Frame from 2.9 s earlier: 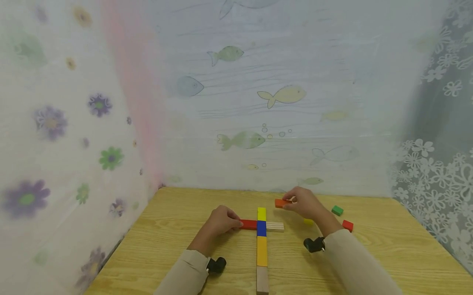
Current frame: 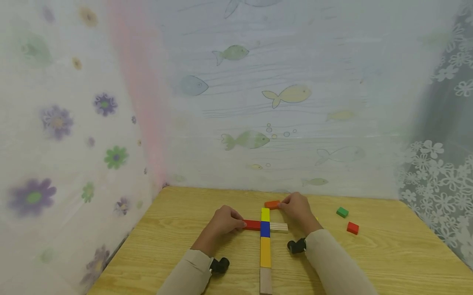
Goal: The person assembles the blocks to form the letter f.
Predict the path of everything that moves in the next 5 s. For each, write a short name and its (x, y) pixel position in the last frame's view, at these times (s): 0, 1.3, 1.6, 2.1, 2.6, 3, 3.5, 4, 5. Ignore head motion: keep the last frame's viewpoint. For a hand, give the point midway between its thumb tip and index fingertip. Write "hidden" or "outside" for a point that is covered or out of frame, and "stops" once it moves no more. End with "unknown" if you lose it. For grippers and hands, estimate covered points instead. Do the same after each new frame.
right hand: (277, 207) (278, 205) (281, 203) (291, 206) (300, 212) (305, 212) (307, 217) (310, 220) (312, 221)

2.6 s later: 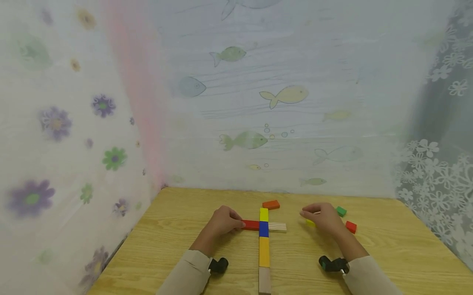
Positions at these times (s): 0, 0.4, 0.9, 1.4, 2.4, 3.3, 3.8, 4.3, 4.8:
small yellow block: (310, 223) (310, 223) (312, 218) (312, 219) (312, 219) (304, 207) (298, 204) (293, 203) (289, 203)
right hand: (298, 212) (303, 212) (305, 217) (309, 220) (310, 221) (304, 211) (298, 208) (292, 206) (289, 206)

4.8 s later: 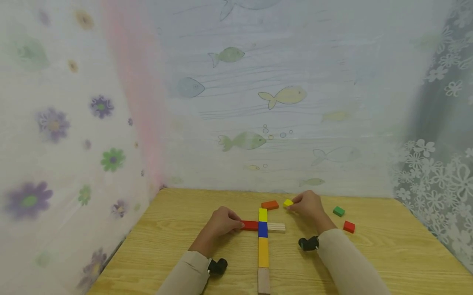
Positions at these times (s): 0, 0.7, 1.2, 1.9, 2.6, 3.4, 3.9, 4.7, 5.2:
right hand: (288, 206) (284, 206) (283, 207) (283, 207) (283, 207) (282, 207) (283, 206) (294, 205) (310, 203)

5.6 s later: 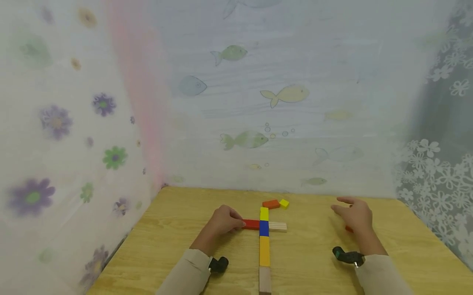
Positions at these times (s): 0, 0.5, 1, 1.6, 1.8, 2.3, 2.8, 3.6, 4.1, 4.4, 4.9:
small green block: (341, 211) (341, 211) (340, 211) (341, 211) (340, 211) (342, 211) (341, 206) (327, 204) (315, 203) (310, 204) (303, 205)
right hand: (332, 202) (342, 209) (342, 212) (343, 212) (343, 212) (345, 211) (342, 208) (326, 205) (314, 205) (309, 206) (302, 207)

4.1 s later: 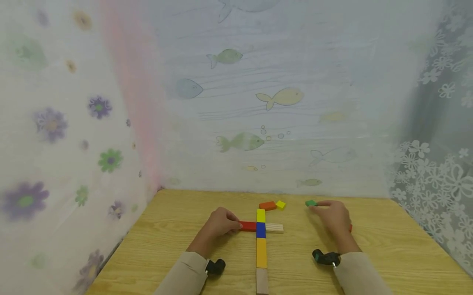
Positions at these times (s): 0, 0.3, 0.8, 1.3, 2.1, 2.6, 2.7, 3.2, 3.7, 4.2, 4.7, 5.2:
small green block: (311, 203) (306, 204) (299, 206) (294, 207) (291, 210) stops
right hand: (310, 205) (305, 207) (298, 208) (293, 209) stops

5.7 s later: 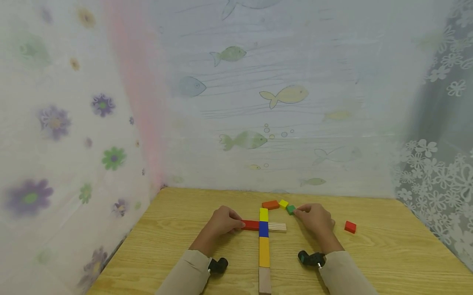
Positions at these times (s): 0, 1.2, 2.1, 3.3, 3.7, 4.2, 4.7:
right hand: (294, 211) (295, 209) (310, 211) (351, 220) (349, 223) stops

